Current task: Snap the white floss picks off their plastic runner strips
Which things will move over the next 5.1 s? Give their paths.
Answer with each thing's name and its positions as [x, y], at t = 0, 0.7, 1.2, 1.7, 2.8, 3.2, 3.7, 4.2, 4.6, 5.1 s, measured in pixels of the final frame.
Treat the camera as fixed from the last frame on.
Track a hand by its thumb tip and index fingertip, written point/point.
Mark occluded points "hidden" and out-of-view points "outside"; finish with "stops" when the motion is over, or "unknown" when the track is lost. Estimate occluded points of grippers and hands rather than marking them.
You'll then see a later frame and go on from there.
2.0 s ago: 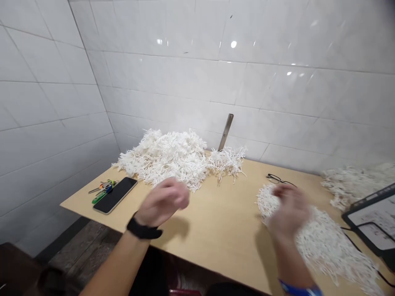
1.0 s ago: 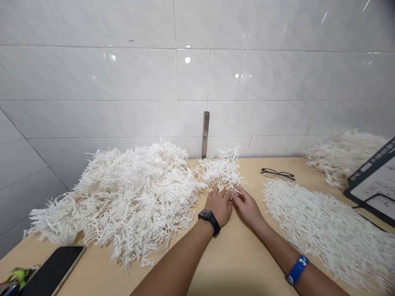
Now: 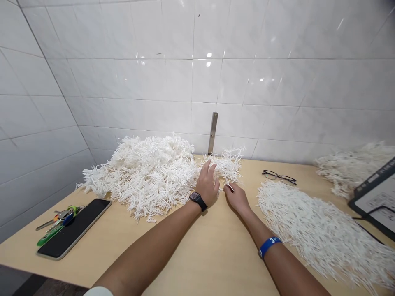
bunch of white floss picks on runner strip: [222, 174] [222, 174] [221, 178] [221, 179] [224, 186] [227, 183] [225, 187] [225, 193] [221, 191] [220, 192]
white floss pick: [230, 187] [235, 185] [236, 185] [236, 185] [240, 185] [241, 182] [242, 182] [238, 181] hidden hidden
left hand: [216, 179]/[218, 167] [216, 182]/[218, 179] [218, 183]/[220, 181] [221, 183]/[224, 182] [245, 204]/[232, 212] [230, 187]/[232, 190] [220, 179]/[223, 175] [226, 187]/[221, 192] [221, 181]/[218, 188] [222, 182]/[219, 190]
right hand: [227, 187]/[225, 193] [228, 186]/[228, 193] [229, 183]/[226, 191] [229, 184]/[226, 191] [226, 184]/[226, 190] [230, 182]/[228, 188] [231, 181]/[229, 183] [233, 182]/[234, 179] [224, 184]/[225, 190] [220, 188]/[222, 193]

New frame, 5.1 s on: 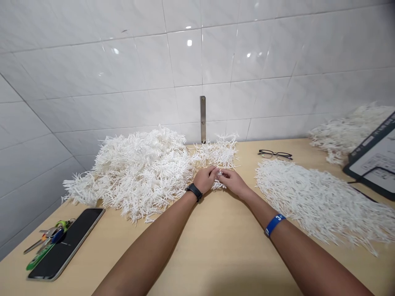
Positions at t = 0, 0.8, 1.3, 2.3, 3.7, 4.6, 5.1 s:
left hand: [218, 170]/[216, 178] [226, 175]/[215, 180] [222, 176]/[211, 180] [225, 180]/[223, 184] [226, 180]/[221, 185] [225, 178]/[226, 185] [224, 176]/[226, 184]
right hand: [217, 176]/[220, 180] [226, 169]/[229, 174] unknown

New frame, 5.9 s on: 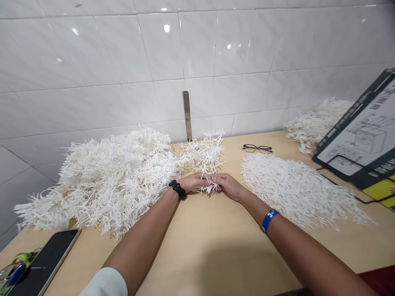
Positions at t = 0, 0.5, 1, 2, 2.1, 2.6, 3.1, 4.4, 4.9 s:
white floss pick: hidden hidden hidden hidden hidden [227, 180] [245, 165] hidden hidden
left hand: [214, 184]/[210, 188] [214, 184]/[207, 187] [221, 184]/[213, 187] [220, 192]/[218, 194] [220, 190]/[217, 192] [218, 185]/[206, 186] [218, 180]/[214, 186] [214, 179]/[211, 184] [215, 174]/[212, 178]
right hand: [211, 179]/[215, 187] [211, 179]/[217, 187] [214, 178]/[220, 186] [214, 183]/[219, 192] [214, 183]/[220, 191] [221, 173]/[227, 183] [248, 167]/[243, 164] [230, 169]/[236, 180] [230, 169]/[226, 170]

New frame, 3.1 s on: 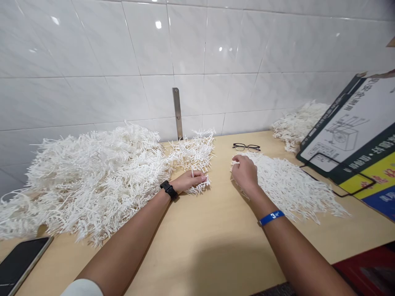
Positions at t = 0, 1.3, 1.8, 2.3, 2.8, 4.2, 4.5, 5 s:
right hand: [237, 165]/[232, 162] [219, 166]/[225, 177] [220, 167]/[216, 168] [202, 179]/[210, 188] [209, 171]/[213, 181] [214, 172]/[221, 181] [233, 163]/[233, 166] [208, 173]/[213, 182]

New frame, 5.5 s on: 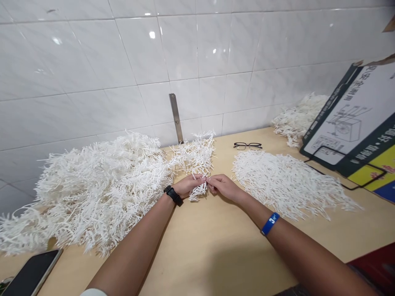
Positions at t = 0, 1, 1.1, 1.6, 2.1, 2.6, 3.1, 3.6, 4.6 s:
white floss pick: hidden [211, 187] [212, 186] [242, 160] hidden hidden hidden hidden hidden
left hand: [207, 180]/[208, 187] [207, 185]/[205, 188] [206, 184]/[205, 187] [207, 178]/[207, 182] [210, 181]/[210, 181] [208, 183]/[209, 185] [207, 177]/[205, 180] [208, 178]/[207, 178] [206, 172]/[204, 175]
right hand: [206, 178]/[214, 191] [206, 185]/[214, 191] [208, 182]/[215, 189] [242, 163]/[240, 159] [204, 181]/[215, 187] [204, 184]/[213, 194] [212, 174]/[221, 183] [223, 163]/[230, 174] [232, 160]/[238, 169]

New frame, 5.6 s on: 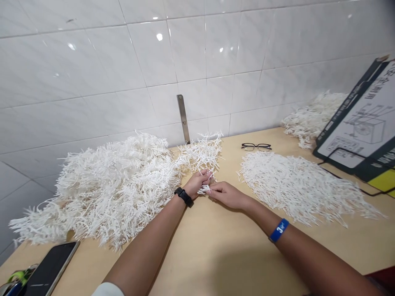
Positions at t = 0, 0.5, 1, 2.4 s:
white floss pick: hidden [206, 196] [206, 197] [248, 161]
right hand: [207, 191]/[217, 202] [206, 201]/[218, 212] [206, 204]/[215, 216] [255, 154]/[246, 158]

